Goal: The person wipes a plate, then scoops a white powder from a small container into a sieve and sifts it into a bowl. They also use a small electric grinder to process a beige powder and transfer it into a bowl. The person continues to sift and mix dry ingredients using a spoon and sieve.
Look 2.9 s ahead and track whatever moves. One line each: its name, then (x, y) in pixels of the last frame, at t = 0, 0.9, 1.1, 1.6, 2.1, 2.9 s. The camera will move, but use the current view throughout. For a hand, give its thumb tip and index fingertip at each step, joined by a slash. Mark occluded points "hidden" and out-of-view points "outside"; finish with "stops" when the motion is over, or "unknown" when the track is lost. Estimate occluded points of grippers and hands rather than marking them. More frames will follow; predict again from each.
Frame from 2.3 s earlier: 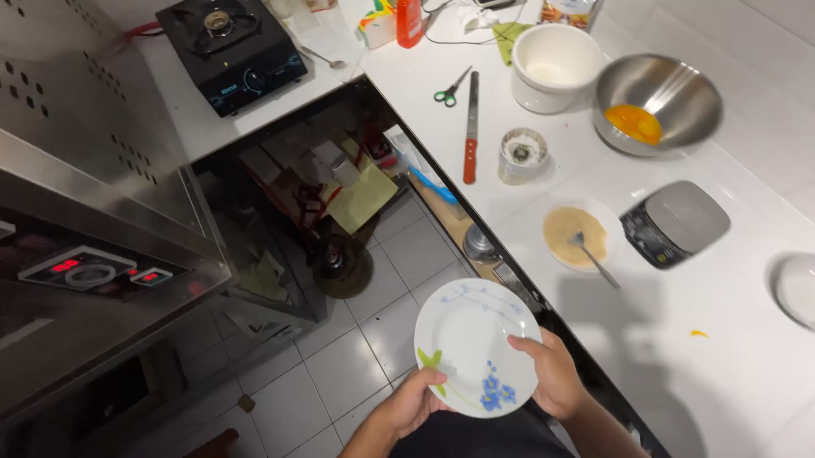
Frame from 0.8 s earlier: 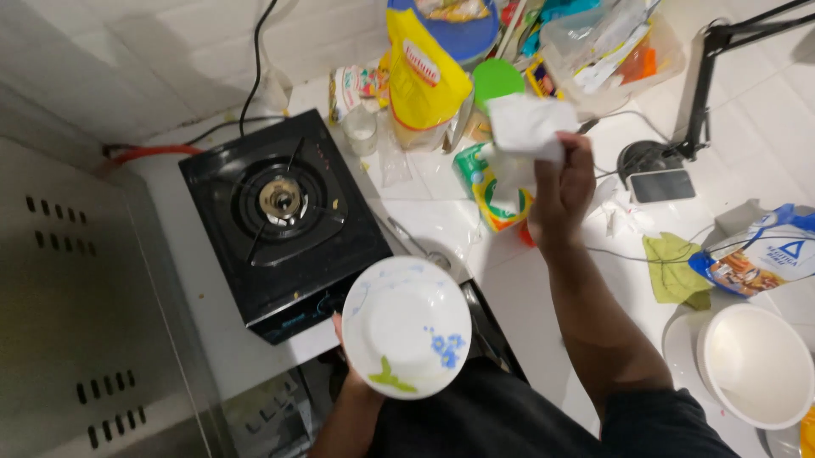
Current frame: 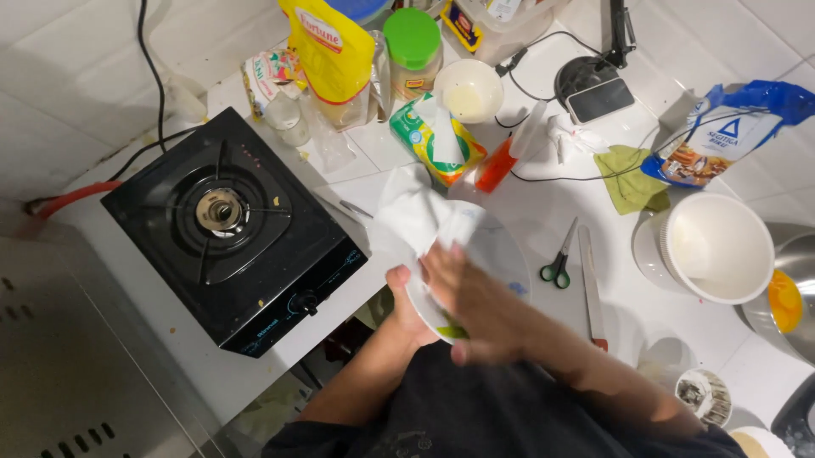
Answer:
white floral plate: (474, 270) (485, 310) (502, 310) (523, 279) (460, 296) (585, 455)
white paper tissue: (423, 214) (516, 258) (499, 279) (508, 342) (515, 324) hidden
left hand: (405, 269)/(459, 258) (420, 270)/(485, 250) (429, 273)/(494, 253) (449, 292)/(513, 264) (401, 283)/(452, 258) (573, 420)/(576, 412)
right hand: (452, 366)/(417, 277) (504, 361)/(504, 261) (505, 389)/(497, 277) (551, 377)/(532, 340) (529, 302)/(527, 300) outside

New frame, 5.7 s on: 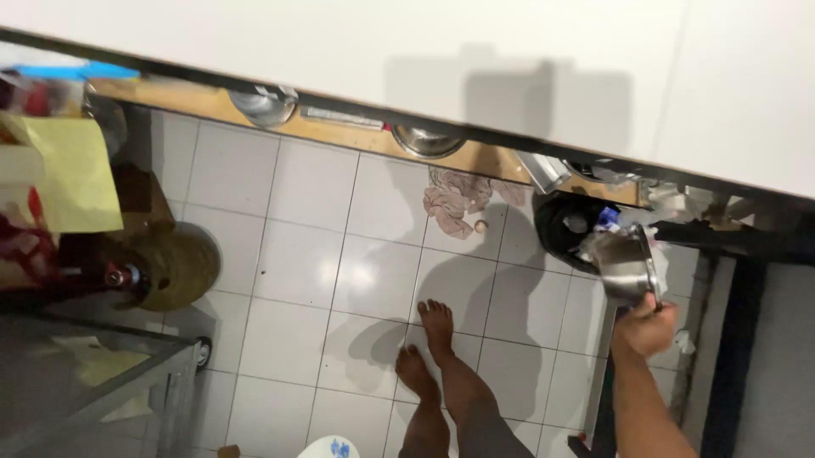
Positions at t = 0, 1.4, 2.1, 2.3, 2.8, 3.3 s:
white floral plate: hidden outside (406, 390) (600, 317) (799, 208) (786, 121)
white paper tissue: hidden hidden (687, 290) (707, 435) (742, 357) (710, 260)
small steel bowl: (627, 265) (810, 181) (623, 33) stops
right hand: (646, 288)/(646, 297) (811, 309)/outside (626, 267)/(675, 195) (691, 329)/(633, 376) (778, 279)/(753, 302) (759, 189)/(731, 210)

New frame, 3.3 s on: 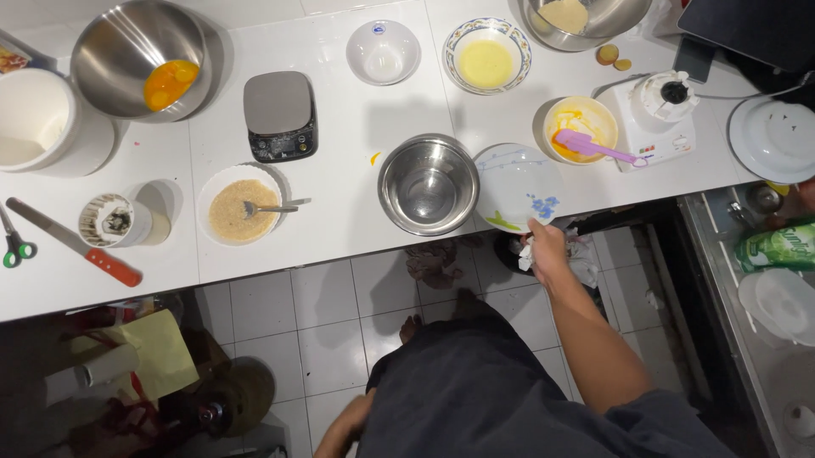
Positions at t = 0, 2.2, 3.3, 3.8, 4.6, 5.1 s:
round metal mesh sieve: hidden outside outside outside (423, 179) (428, 187)
left hand: (384, 377)/(372, 390) (544, 134)/(522, 88) outside outside (368, 376)/(371, 379) (305, 314)/(302, 320)
right hand: (528, 216)/(524, 229) outside outside outside (471, 213)/(484, 236) (518, 193)/(529, 170)

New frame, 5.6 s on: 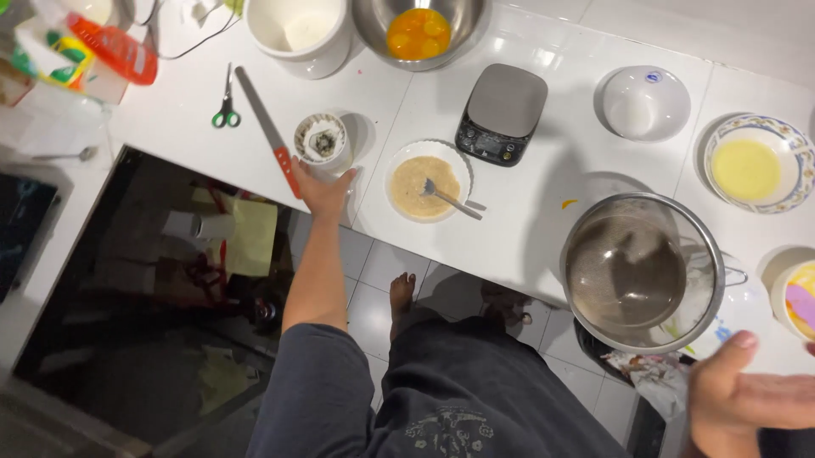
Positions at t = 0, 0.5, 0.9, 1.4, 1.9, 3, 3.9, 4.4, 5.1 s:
small clear grinder jar: (330, 156) (333, 178) (301, 203) (289, 180) (267, 194) (235, 171) (609, 250) (669, 267) (657, 251)
white grinder blade lid: (321, 137) (322, 163) (292, 198) (289, 166) (246, 181) (332, 167) (330, 173) stops
left hand: (356, 170)/(299, 156) (359, 177)/(323, 138) (346, 222)/(336, 163) (308, 188)/(301, 157) (269, 223)/(297, 166) (251, 201)/(223, 135) (599, 299)/(609, 213) (669, 304)/(673, 233) (654, 289)/(665, 225)
right hand: (718, 338)/(791, 356) (266, 186)/(333, 95) (302, 217)/(258, 182) (244, 221)/(244, 103) (228, 185)/(186, 195) (308, 188)/(351, 157) (706, 359)/(741, 322) (759, 331)/(734, 272) (761, 319)/(719, 252)

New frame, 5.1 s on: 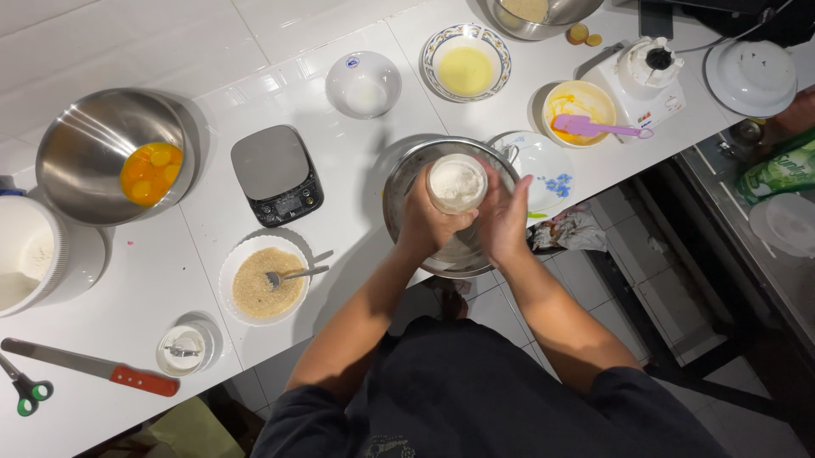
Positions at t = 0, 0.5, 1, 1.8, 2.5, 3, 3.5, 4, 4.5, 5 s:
small clear grinder jar: (457, 184) (470, 185) (470, 183) (449, 199) (468, 199) (468, 196) (449, 172) (458, 171) (462, 182) (457, 196)
left hand: (478, 212)/(445, 163) (483, 220)/(458, 160) (412, 218)/(425, 201) (446, 234)/(429, 166) (472, 226)/(460, 180) (466, 219)/(461, 175) (458, 205)/(444, 141) (485, 183)/(453, 131) (489, 195)/(471, 153) (427, 156)/(464, 158)
right hand: (536, 182)/(486, 154) (508, 173)/(467, 171) (460, 214)/(489, 156) (456, 230)/(452, 171) (512, 195)/(503, 170) (516, 204)/(508, 172) (596, 179)/(557, 130) (530, 167)/(469, 132) (548, 183)/(496, 135) (472, 259)/(526, 154)

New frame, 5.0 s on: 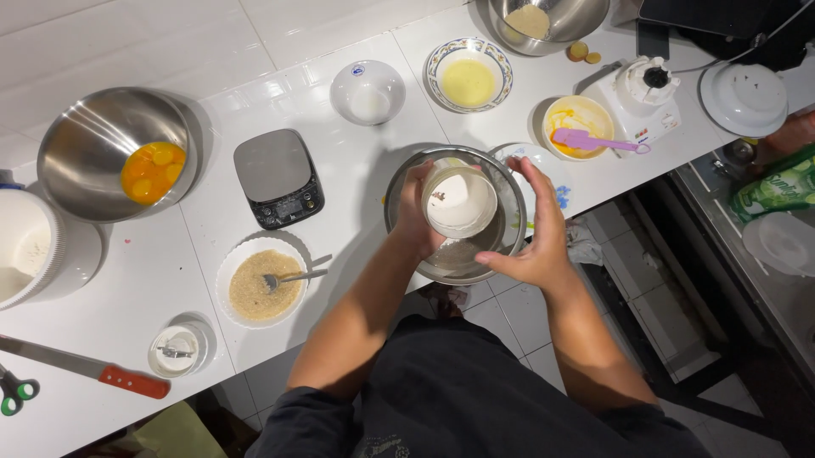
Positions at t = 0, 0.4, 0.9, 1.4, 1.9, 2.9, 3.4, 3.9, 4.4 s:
small clear grinder jar: (458, 201) (467, 197) (459, 200) (518, 197) (241, 275) (228, 289) (210, 279) (210, 272) (189, 273)
metal fork: (294, 277) (294, 277) (294, 277) (294, 277) (294, 277) (176, 302) (171, 279) (180, 271) (153, 280)
left hand: (430, 161)/(467, 164) (421, 160)/(464, 161) (483, 226)/(442, 162) (535, 220)/(505, 168) (208, 302)/(202, 276) (183, 278)/(224, 273) (159, 270)/(200, 260) (159, 262)/(195, 250) (131, 269)/(174, 239)
right hand: (473, 263)/(528, 161) (478, 251)/(533, 166) (598, 215)/(643, 155) (582, 216)/(542, 162) (362, 319)/(360, 278) (215, 296)/(208, 292) (208, 289)/(184, 274) (226, 275)/(202, 262) (204, 283)/(178, 274)

